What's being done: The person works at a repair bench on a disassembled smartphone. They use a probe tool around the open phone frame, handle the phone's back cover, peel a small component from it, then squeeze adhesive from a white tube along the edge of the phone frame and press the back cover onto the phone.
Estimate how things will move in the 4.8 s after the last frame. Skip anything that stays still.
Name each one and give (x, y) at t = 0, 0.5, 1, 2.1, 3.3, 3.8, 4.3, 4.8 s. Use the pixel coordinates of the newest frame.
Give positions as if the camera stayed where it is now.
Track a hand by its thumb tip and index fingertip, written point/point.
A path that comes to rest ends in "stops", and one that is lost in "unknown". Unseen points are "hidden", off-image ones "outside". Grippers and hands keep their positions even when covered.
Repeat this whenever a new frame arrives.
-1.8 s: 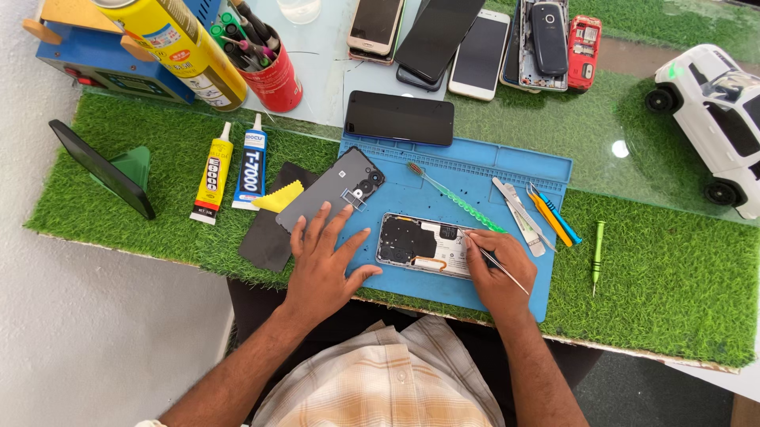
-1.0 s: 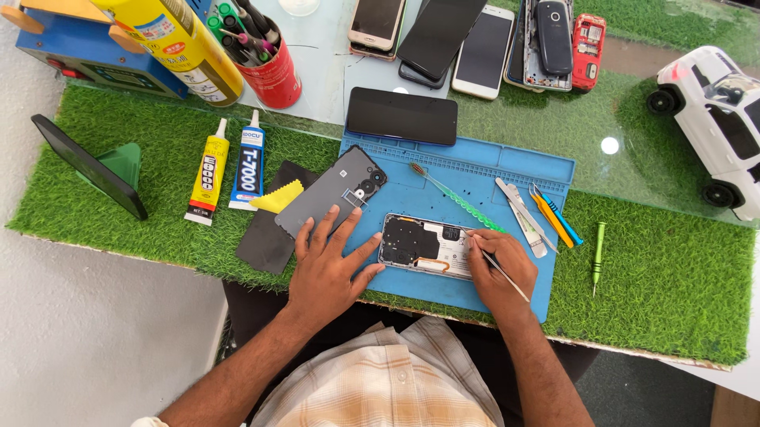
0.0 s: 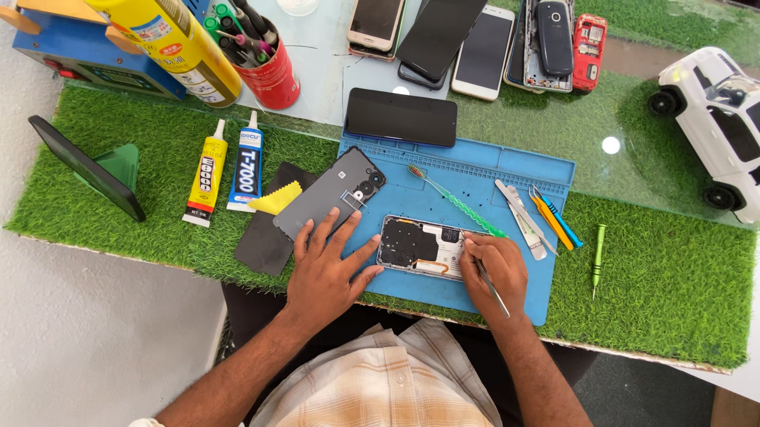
metal tweezers-like probe tool: (488, 281) (493, 281) (510, 284) (517, 308) (521, 316) stops
right hand: (465, 244)/(471, 249) (476, 243)/(481, 247) (486, 250)/(492, 250) (490, 275)/(497, 277) (486, 290)/(492, 292) stops

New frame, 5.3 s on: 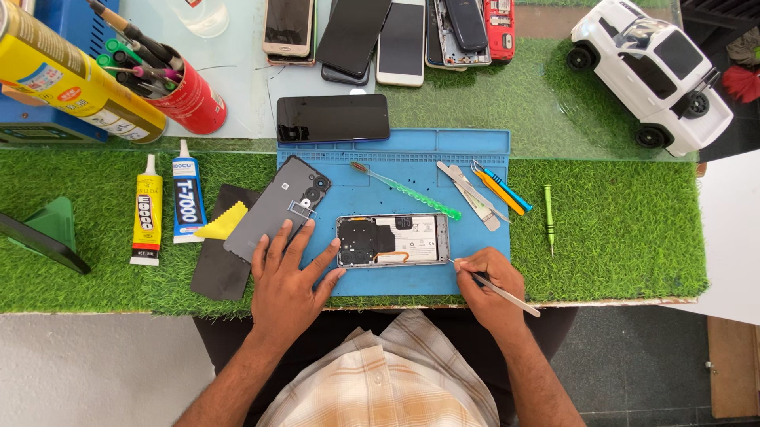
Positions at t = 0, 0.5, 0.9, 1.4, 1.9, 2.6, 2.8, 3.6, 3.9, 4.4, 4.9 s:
metal tweezers-like probe tool: (495, 289) (496, 288) (494, 288) (494, 287) (495, 288) (494, 286) (494, 285) (452, 343) (438, 347) (444, 320) (398, 230)
left hand: (342, 273)/(336, 245) (342, 273)/(337, 244) (342, 273)/(337, 245) (342, 273)/(336, 243) (342, 273)/(337, 244) (342, 273)/(336, 243) (342, 273)/(336, 243) (381, 336)/(380, 312) (373, 335)/(373, 329) (330, 297)/(325, 296) (359, 274)/(342, 245)
right hand: (460, 267)/(466, 267) (460, 267)/(467, 268) (460, 266)/(467, 267) (461, 264)/(467, 266) (460, 266)/(468, 267) (461, 264)/(467, 266) (460, 264)/(467, 266) (411, 334)/(417, 329) (392, 343)/(398, 331) (401, 317)/(405, 307) (365, 228)/(371, 223)

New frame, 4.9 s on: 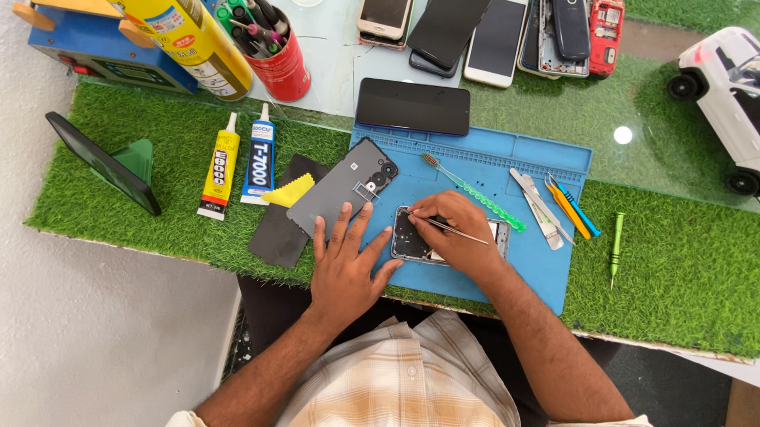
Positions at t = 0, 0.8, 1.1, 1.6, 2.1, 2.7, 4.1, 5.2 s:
metal tweezers-like probe tool: (449, 229) (445, 237) (437, 255) (468, 295) (461, 296) (502, 310) (565, 240) (560, 250)
open smartphone frame: (449, 238) (449, 238) (449, 238) (449, 238) (449, 238) (449, 238) (449, 238) (265, 267)
left hand: (399, 265)/(388, 233) (399, 264)/(390, 236) (399, 264)/(390, 235) (401, 263)/(395, 231) (400, 263)/(391, 228) (397, 262)/(394, 233) (395, 263)/(388, 208) (215, 335)/(180, 264)
right hand: (414, 221)/(423, 217) (414, 220)/(421, 217) (406, 247)/(408, 243) (434, 275)/(443, 274) (427, 274)/(434, 275) (463, 284)/(471, 286) (550, 246)/(560, 257) (391, 274)/(369, 260)

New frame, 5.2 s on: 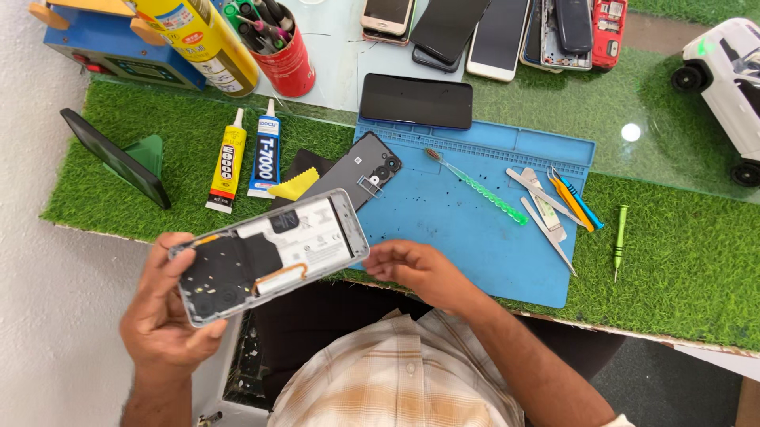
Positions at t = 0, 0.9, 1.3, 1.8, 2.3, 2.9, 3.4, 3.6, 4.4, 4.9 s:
open smartphone frame: (271, 256) (423, 264) (461, 246) (468, 245) (485, 250) stops
dark gray phone back cover: (353, 178) (353, 178) (353, 178) (374, 174) (430, 203) (434, 230) (448, 183) (416, 162) (433, 154) (515, 172)
left hand: (223, 323)/(189, 255) (377, 299)/(388, 247) (389, 248)/(385, 189) (361, 205)/(378, 153) (413, 252)/(385, 162) (420, 241)/(426, 223) (413, 186)/(433, 180) (389, 170)/(412, 159) (404, 161)/(426, 150) (456, 233)/(462, 201)
right hand: (395, 268)/(373, 254) (460, 277)/(458, 219) (469, 283)/(471, 217) (455, 265)/(472, 211) (461, 207)/(469, 197) (489, 198)/(480, 201) (401, 256)/(445, 185) (425, 250)/(467, 172) (434, 281)/(424, 260) (485, 221)/(487, 225)

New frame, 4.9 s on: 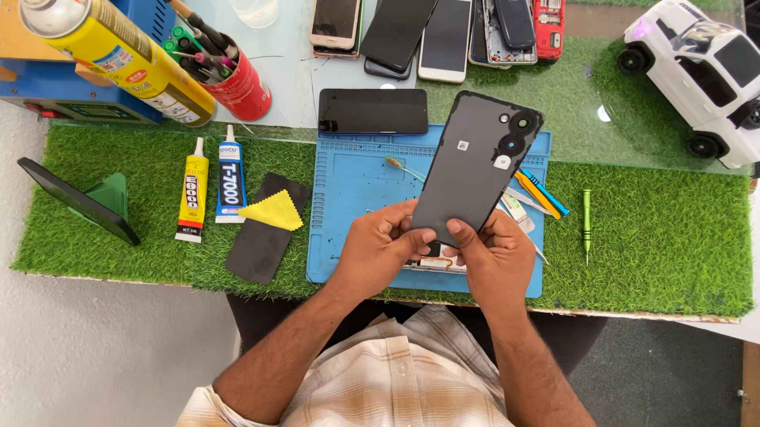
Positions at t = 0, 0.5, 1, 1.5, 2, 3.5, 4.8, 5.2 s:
dark gray phone back cover: (475, 170) (488, 170) (486, 175) (483, 180) (482, 179) (437, 231) (435, 238) (428, 234)
left hand: (430, 235)/(433, 203) (404, 222)/(407, 183) (414, 237)/(425, 202) (424, 241)/(413, 176) (424, 245)/(403, 172) (392, 177)/(399, 171) (387, 176)/(394, 167) (395, 182)/(395, 179)
right hand: (456, 220)/(459, 223) (473, 226)/(476, 226) (470, 231)/(470, 230) (463, 234)/(466, 237) (462, 236)/(466, 238) (450, 270)/(445, 266) (440, 268)/(443, 257) (434, 268)/(437, 255)

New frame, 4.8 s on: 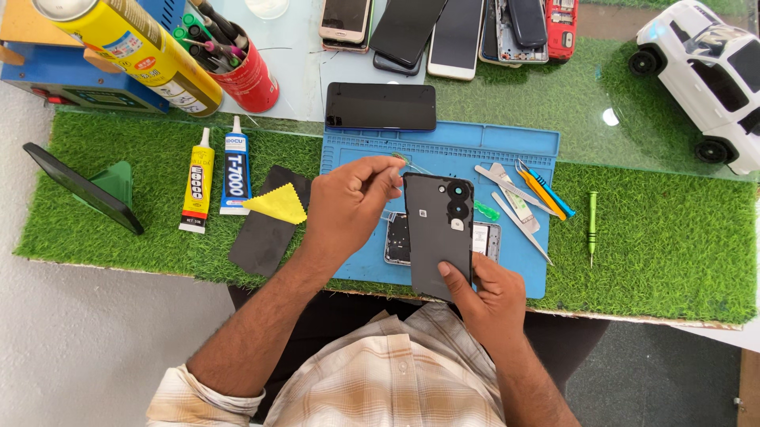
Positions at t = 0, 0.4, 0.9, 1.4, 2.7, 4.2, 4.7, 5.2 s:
dark gray phone back cover: (439, 236) (432, 231) (438, 253) (447, 251) (439, 246) (420, 266) (447, 258) (668, 237)
left hand: (393, 172)/(401, 164) (401, 178)/(401, 175) (373, 166)/(365, 171) (397, 188)/(398, 182) (398, 201)/(403, 200) (409, 198)/(415, 200) (397, 217)/(403, 211) (379, 226)/(403, 201)
right hand: (443, 266)/(447, 255) (437, 266)/(440, 253) (450, 278)/(446, 267) (460, 277)/(454, 263) (450, 275)/(453, 266) (441, 288)/(433, 283) (474, 279)/(468, 264) (703, 296)/(652, 234)

